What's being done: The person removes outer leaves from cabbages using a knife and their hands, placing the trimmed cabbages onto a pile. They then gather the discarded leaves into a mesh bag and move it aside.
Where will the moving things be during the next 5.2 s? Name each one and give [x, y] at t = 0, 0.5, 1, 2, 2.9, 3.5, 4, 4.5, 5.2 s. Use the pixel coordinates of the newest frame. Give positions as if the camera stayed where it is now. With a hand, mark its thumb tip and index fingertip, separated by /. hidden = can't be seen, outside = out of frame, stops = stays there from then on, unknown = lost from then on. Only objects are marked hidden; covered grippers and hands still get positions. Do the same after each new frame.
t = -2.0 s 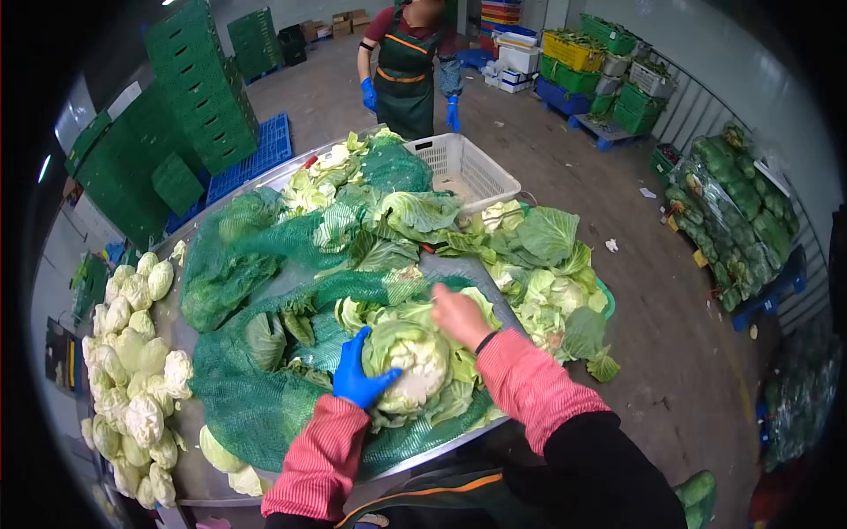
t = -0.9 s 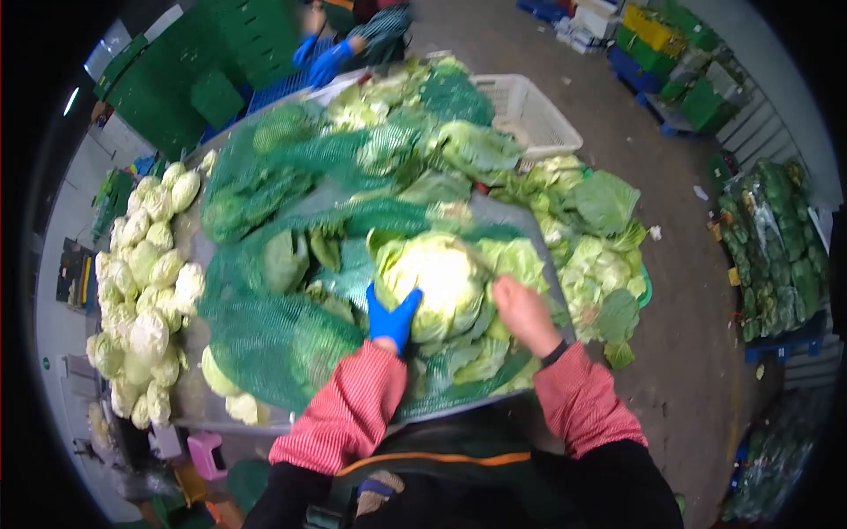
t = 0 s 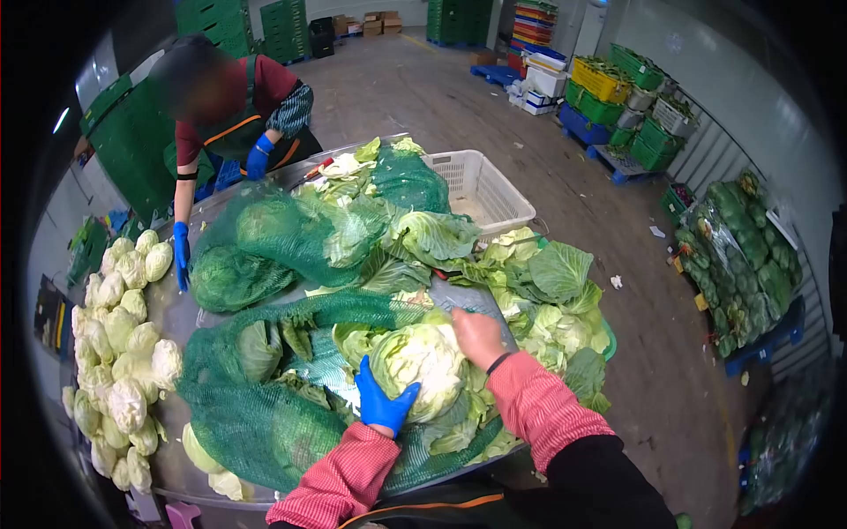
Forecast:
large pale cabbage: [417, 370] [396, 379] [388, 417] [371, 388] [371, 382] [368, 375] [374, 388] [376, 404] [383, 393]
curved knife: [441, 311] [440, 328] [426, 372] [414, 363] [402, 366] [408, 343] [349, 346] [400, 311] [418, 365]
left hand: [417, 388]/[365, 358] [397, 387]/[386, 322] [382, 412]/[366, 373] [357, 383]/[330, 374] [354, 374]/[340, 363] [352, 370]/[337, 362] [368, 389]/[338, 364] [368, 421]/[327, 377] [376, 382]/[345, 363]
right hand: [456, 330]/[460, 324] [449, 337]/[448, 324] [427, 398]/[441, 381] [429, 380]/[437, 382] [426, 378]/[434, 379] [417, 364]/[426, 365] [376, 347]/[366, 328] [394, 326]/[407, 314] [427, 388]/[435, 388]

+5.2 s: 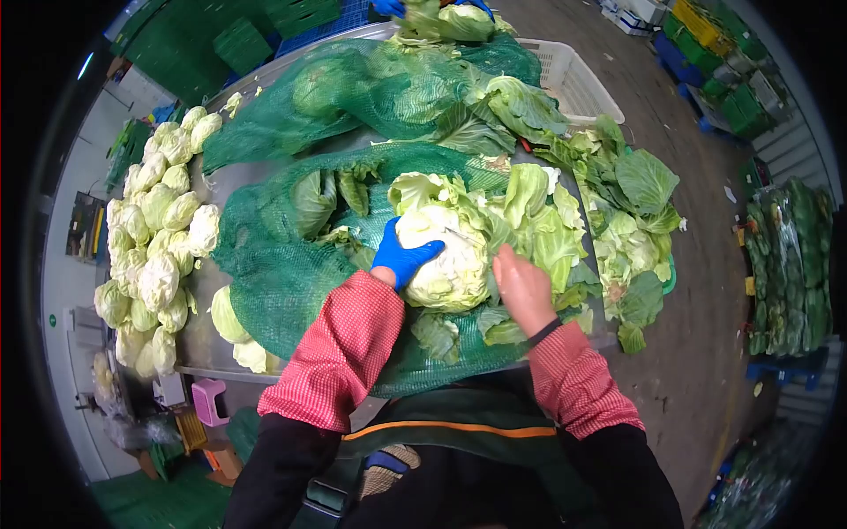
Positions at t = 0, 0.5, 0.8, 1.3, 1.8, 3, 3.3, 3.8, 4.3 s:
large pale cabbage: [443, 259] [437, 260] [439, 257] [441, 265] [437, 288] [441, 305] [432, 293] [446, 297] [437, 259]
curved knife: [491, 233] [481, 237] [484, 233] [424, 207] [452, 206] [493, 238] [527, 179] [451, 224] [534, 242]
left hand: [440, 245]/[406, 221] [430, 249]/[402, 222] [429, 243]/[405, 219] [440, 260]/[404, 224] [433, 308]/[395, 241] [425, 302]/[416, 262] [387, 293]/[370, 259] [411, 284]/[405, 252] [378, 259]/[388, 233]
right hand: [496, 261]/[505, 263] [488, 259]/[499, 262] [497, 250]/[507, 254] [463, 219]/[458, 209] [463, 212]/[471, 204] [496, 269]/[498, 250] [507, 209]/[509, 194] [467, 260]/[461, 228] [525, 257]/[541, 232]

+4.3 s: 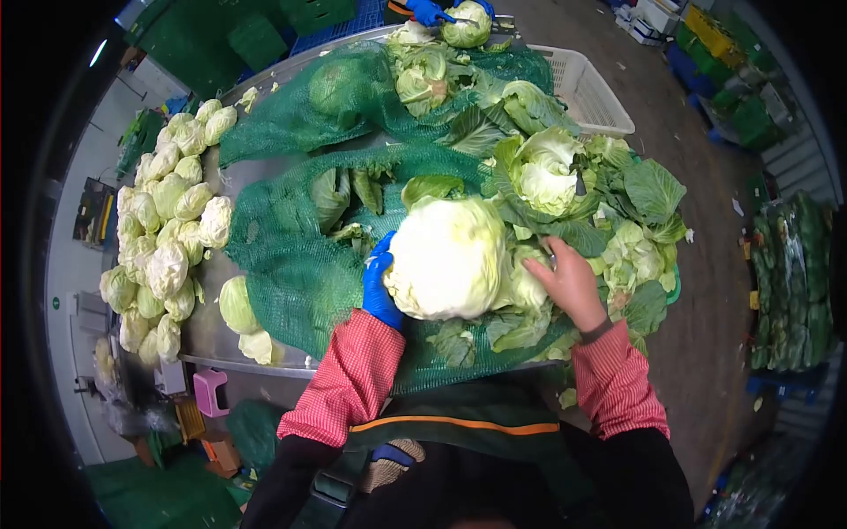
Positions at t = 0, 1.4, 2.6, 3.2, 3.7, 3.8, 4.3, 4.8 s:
large pale cabbage: [447, 258] [432, 237] [458, 259] [462, 254] [464, 254] [466, 255] [431, 240] [455, 261]
curved knife: [543, 246] [523, 189] [487, 190] [491, 248] [486, 230] [492, 224] [516, 199] [495, 210]
left hand: [390, 255]/[401, 232] [392, 250]/[378, 207] [425, 249]/[415, 215] [441, 243]/[414, 236] [450, 251]/[419, 233] [453, 263]/[419, 237] [377, 264]/[394, 243] [424, 255]/[428, 228]
right hand: [533, 260]/[549, 236] [509, 220]/[517, 218] [496, 220]/[486, 223] [515, 277]/[522, 281] [505, 235]/[515, 230] [499, 223]/[508, 217] [516, 217]/[530, 206] [504, 222]/[491, 236]

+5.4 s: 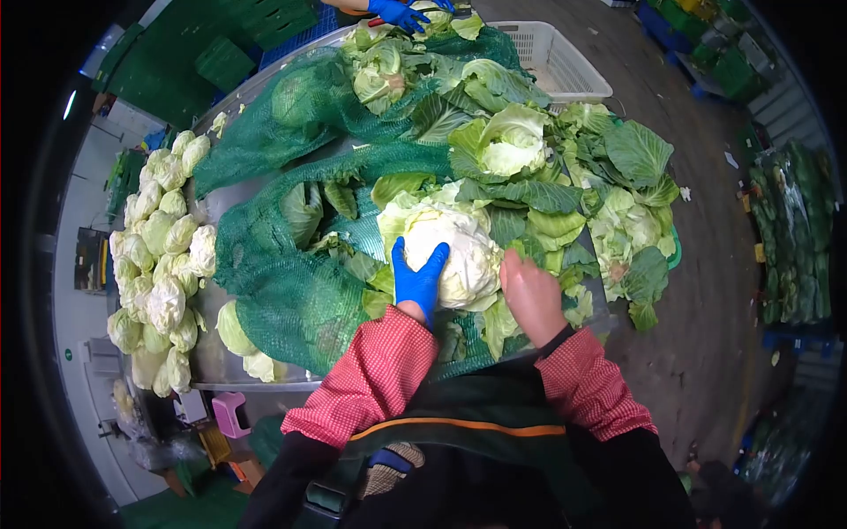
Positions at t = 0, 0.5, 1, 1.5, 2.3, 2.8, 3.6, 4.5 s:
large pale cabbage: [451, 257] [452, 257] [460, 258] [419, 263] [412, 238] [446, 226] [451, 245] [191, 277]
curved knife: [498, 246] [483, 242] [471, 204] [549, 196] [483, 210] [498, 200] [531, 196] [233, 263]
left hand: [445, 248]/[406, 239] [447, 254]/[405, 235] [449, 266]/[411, 236] [375, 284]/[391, 257] [351, 251]/[388, 221] [368, 227]/[412, 194] [367, 242]/[436, 211] [164, 303]/[184, 275]
right hand: [506, 266]/[515, 267] [495, 256]/[506, 255] [487, 223]/[493, 216] [544, 232]/[552, 221] [470, 267]/[475, 235] [471, 270]/[481, 204] [523, 237]/[515, 210] [243, 295]/[245, 282]

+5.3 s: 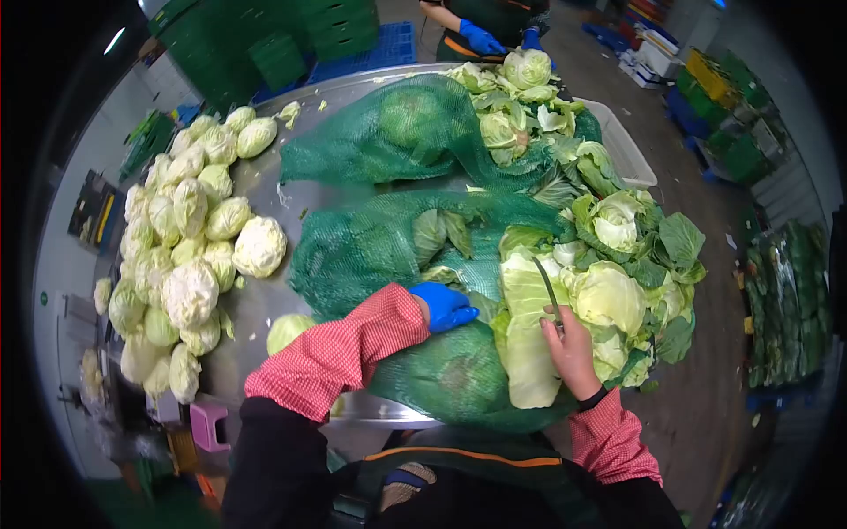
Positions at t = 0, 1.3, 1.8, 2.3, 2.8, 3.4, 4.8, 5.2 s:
round green cabbage: [459, 373] [452, 354] [522, 289] [544, 311] [533, 303] [553, 299] [523, 279] [537, 298]
curved knife: [549, 294] [472, 312] [556, 265] hidden hidden [591, 294] [565, 270] [540, 244]
green mesh bag: [377, 271] [380, 303] [447, 274] [450, 289] [414, 290] stops
left hand: [473, 314]/[469, 301] [423, 382]/[417, 373] [517, 328]/[495, 270] [502, 387]/[466, 360] [536, 330]/[499, 271] [558, 304]/[551, 256] [523, 252]/[504, 226] [525, 295]/[502, 251]
right hand: [543, 324]/[550, 312] [479, 347]/[488, 324] [551, 283]/[547, 275] [545, 300]/[558, 268] [560, 279]/[562, 258] [592, 326]/[595, 314] [565, 292]/[576, 274] [551, 260]/[559, 243]

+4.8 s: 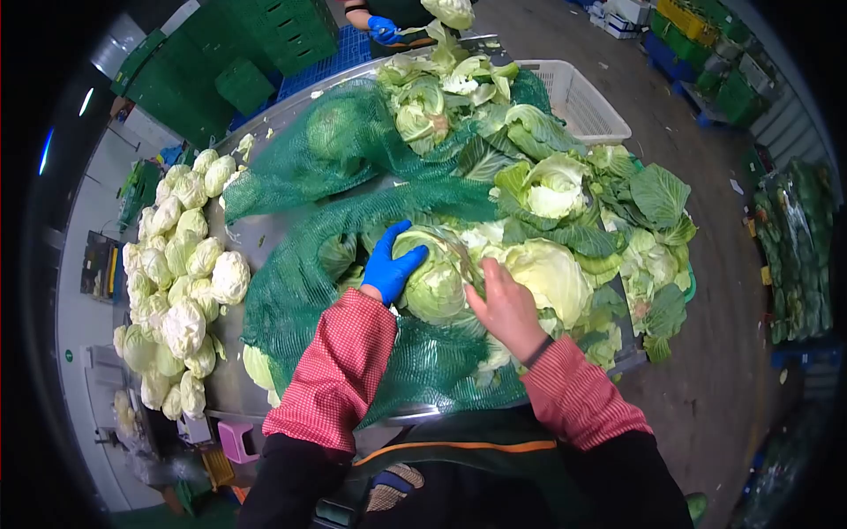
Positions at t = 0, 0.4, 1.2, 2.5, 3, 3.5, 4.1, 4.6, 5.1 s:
round green cabbage: [435, 278] [443, 298] [433, 338] [464, 351] [483, 346] [496, 339] [480, 342] [456, 305] [466, 314]
curved knife: [468, 264] [439, 239] [407, 293] [487, 304] [516, 294] [563, 329] [544, 258] [518, 269] [517, 331]
left hand: [424, 251]/[410, 225] [425, 298]/[397, 255] [429, 345]/[394, 292] [441, 341]/[429, 313] [479, 354]/[444, 313] [482, 327]/[452, 305] [447, 337]/[444, 315] [373, 324]/[388, 289] [457, 312]/[407, 300]
right hand: [472, 289]/[484, 267] [455, 255]/[462, 235] [438, 324]/[434, 286] [488, 332]/[503, 311] [530, 321]/[526, 317] [560, 347]/[568, 351] [551, 285]/[557, 284] [523, 291]/[505, 282] [520, 351]/[528, 352]

